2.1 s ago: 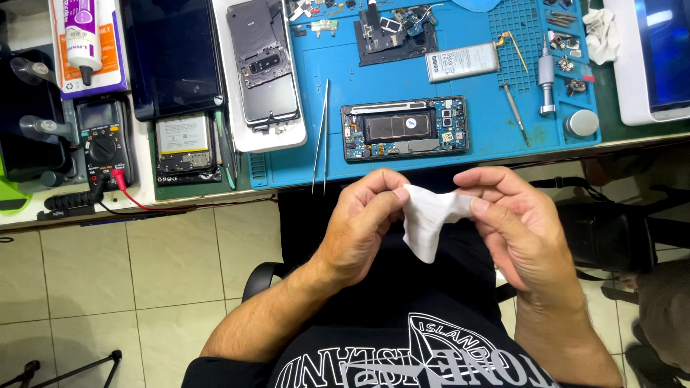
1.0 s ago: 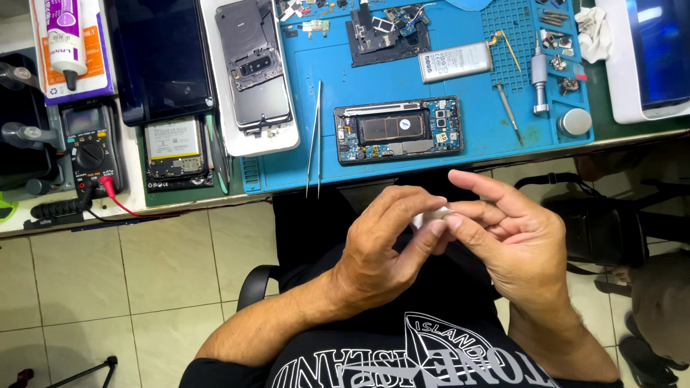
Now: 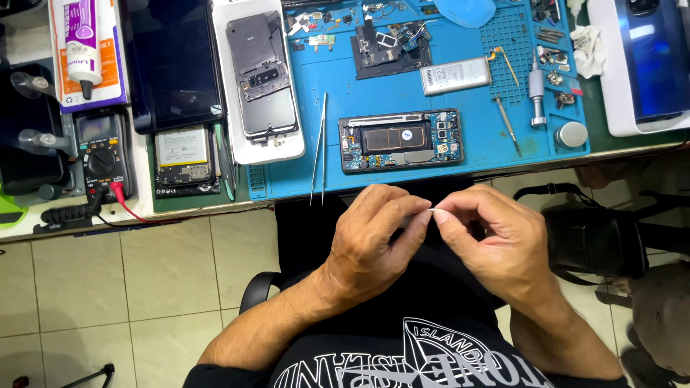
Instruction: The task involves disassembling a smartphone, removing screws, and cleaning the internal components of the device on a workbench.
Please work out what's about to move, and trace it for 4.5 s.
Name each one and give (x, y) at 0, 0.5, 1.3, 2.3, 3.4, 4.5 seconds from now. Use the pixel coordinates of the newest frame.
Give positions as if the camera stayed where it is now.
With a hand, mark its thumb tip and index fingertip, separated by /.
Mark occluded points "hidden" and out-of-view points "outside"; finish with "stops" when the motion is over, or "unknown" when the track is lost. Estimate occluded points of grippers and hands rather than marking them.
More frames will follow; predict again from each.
white cleaning cloth: (431, 211) (432, 190) (433, 198) (437, 219) (412, 175) (411, 174)
left hand: (427, 212)/(426, 204) (428, 190)/(431, 185) (427, 192)/(429, 191) (440, 201)/(443, 194) (436, 116)/(431, 115) (440, 118)/(437, 122)
right hand: (438, 212)/(440, 218) (432, 189)/(434, 191) (438, 196)/(438, 198) (442, 189)/(439, 193) (468, 156)/(469, 153) (469, 155)/(472, 151)

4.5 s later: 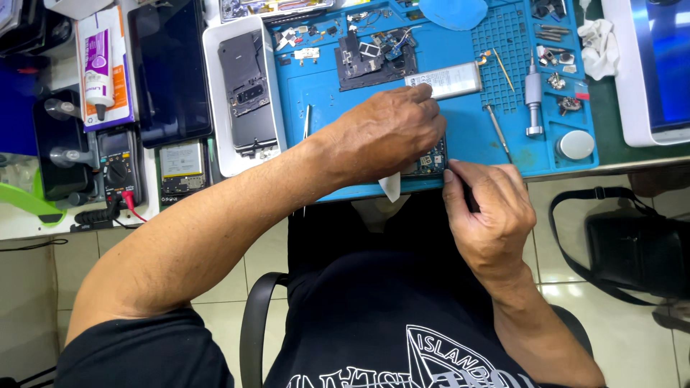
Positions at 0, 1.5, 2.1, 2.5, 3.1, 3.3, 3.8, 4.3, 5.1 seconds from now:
white cleaning cloth: (390, 186) (389, 178) (388, 184) (389, 180) (388, 171) (389, 178) (389, 187) (388, 191) (395, 194)
left hand: (419, 129)/(418, 133) (426, 133)/(422, 135) (423, 130)/(420, 136) (422, 134)/(427, 134) (427, 129)/(429, 124) (427, 129)/(422, 124) (427, 139)/(423, 143) (436, 139)/(433, 141) (412, 147)/(416, 144)

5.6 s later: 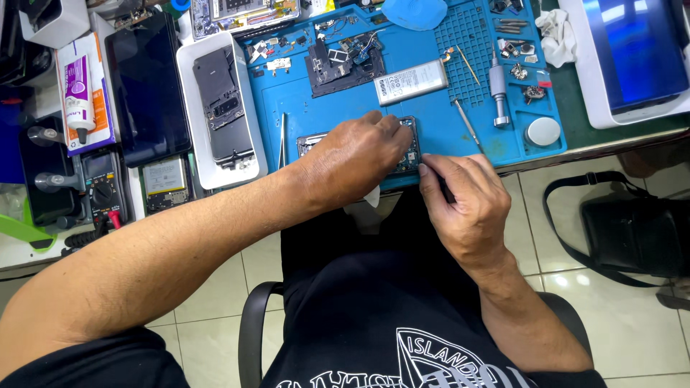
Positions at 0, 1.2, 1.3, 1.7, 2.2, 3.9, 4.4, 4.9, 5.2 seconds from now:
white cleaning cloth: (373, 196) (375, 201) (382, 199) (405, 114) (380, 13) hidden (349, 219) (364, 213) (356, 216)
left hand: (388, 141)/(397, 139) (400, 146)/(403, 164) (405, 138)/(402, 149) (389, 79)/(379, 92) outside/(352, 17) unknown
right hand: (421, 163)/(424, 159) (420, 163)/(421, 166) (420, 160)/(420, 162) (419, 166)/(419, 159) (423, 169)/(422, 161) (403, 180)/(410, 88) (411, 172)/(421, 101) (378, 217)/(380, 200) (364, 217)/(365, 205)

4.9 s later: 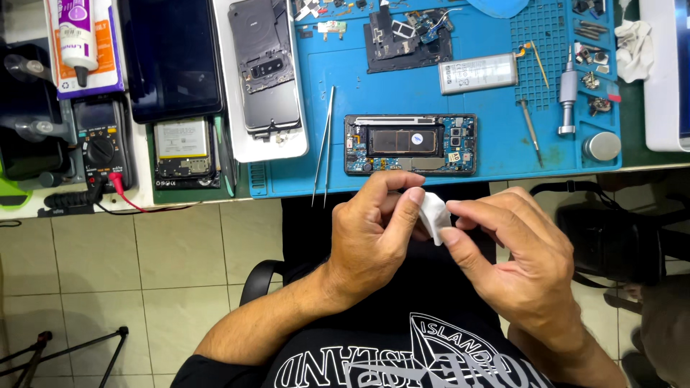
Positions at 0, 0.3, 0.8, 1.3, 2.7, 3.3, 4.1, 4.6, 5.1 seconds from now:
white cleaning cloth: (433, 216) (423, 218) (425, 220) (423, 222) (411, 244) (408, 230) (423, 224) (437, 214) hidden
left hand: (416, 194)/(418, 183) (411, 198)/(414, 198) (408, 219)/(414, 205) (416, 219)/(416, 218) (414, 230)/(416, 239) (413, 235)/(410, 209) (416, 227)/(415, 222) (435, 215)/(436, 213) (442, 140)/(449, 136)
right hand: (452, 223)/(455, 205) (431, 220)/(434, 207) (440, 213)/(439, 198) (414, 236)/(424, 212) (424, 238)/(421, 217) (422, 239)/(425, 234) (428, 224)/(426, 219) (441, 212)/(441, 219) (481, 168)/(488, 163)

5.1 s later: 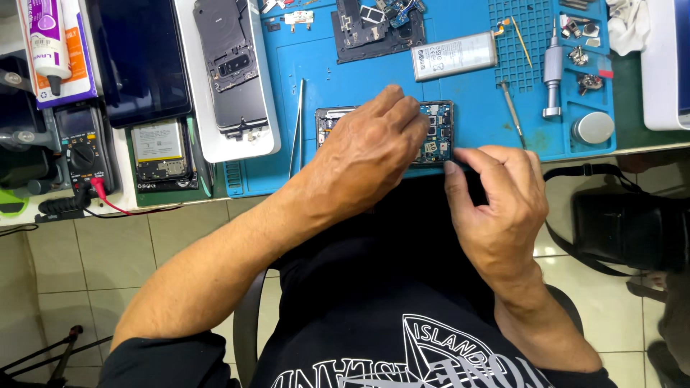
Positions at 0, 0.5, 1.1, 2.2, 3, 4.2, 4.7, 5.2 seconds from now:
white cleaning cloth: hidden hidden hidden (444, 177) (328, 239) (404, 168) (430, 226) (414, 228)
left hand: (410, 129)/(417, 124) (426, 129)/(423, 126) (424, 126)/(420, 131) (433, 131)/(436, 115) (332, 201)/(326, 213) (396, 186)/(395, 166) (389, 186)/(396, 169) (391, 201)/(395, 203)
right hand: (452, 157)/(459, 152) (453, 157)/(461, 152) (453, 158)/(461, 157) (460, 160)/(460, 157) (461, 153)/(461, 149) (427, 180)/(423, 171) (430, 198)/(439, 181) (419, 216)/(428, 191)

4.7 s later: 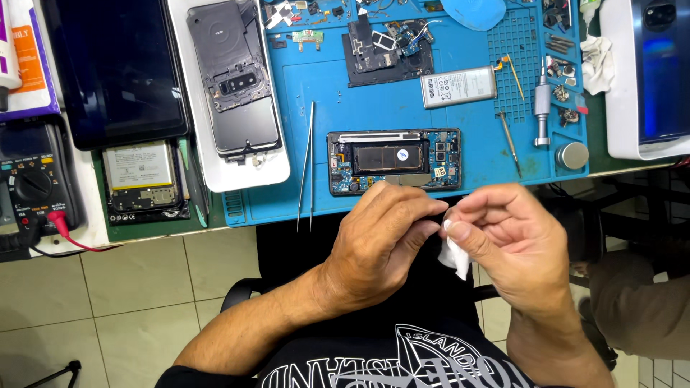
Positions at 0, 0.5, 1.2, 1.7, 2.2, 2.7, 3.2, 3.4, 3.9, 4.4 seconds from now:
white cleaning cloth: (454, 252) (450, 259) (447, 235) (472, 165) (466, 164) (462, 163) (465, 161) (466, 159) (479, 155) (471, 160)
left hand: (436, 222)/(440, 205) (443, 239)/(441, 238) (439, 218)/(436, 227) (404, 171)/(393, 164) (408, 174)/(399, 158) stops
right hand: (453, 226)/(459, 209) (444, 243)/(452, 219) (453, 219)/(458, 213) (450, 152)/(455, 155) (446, 153)/(454, 153) (451, 157)/(455, 159) (450, 155)/(456, 157) (450, 156)/(455, 156) (466, 156)/(470, 155) (457, 157)/(460, 158)

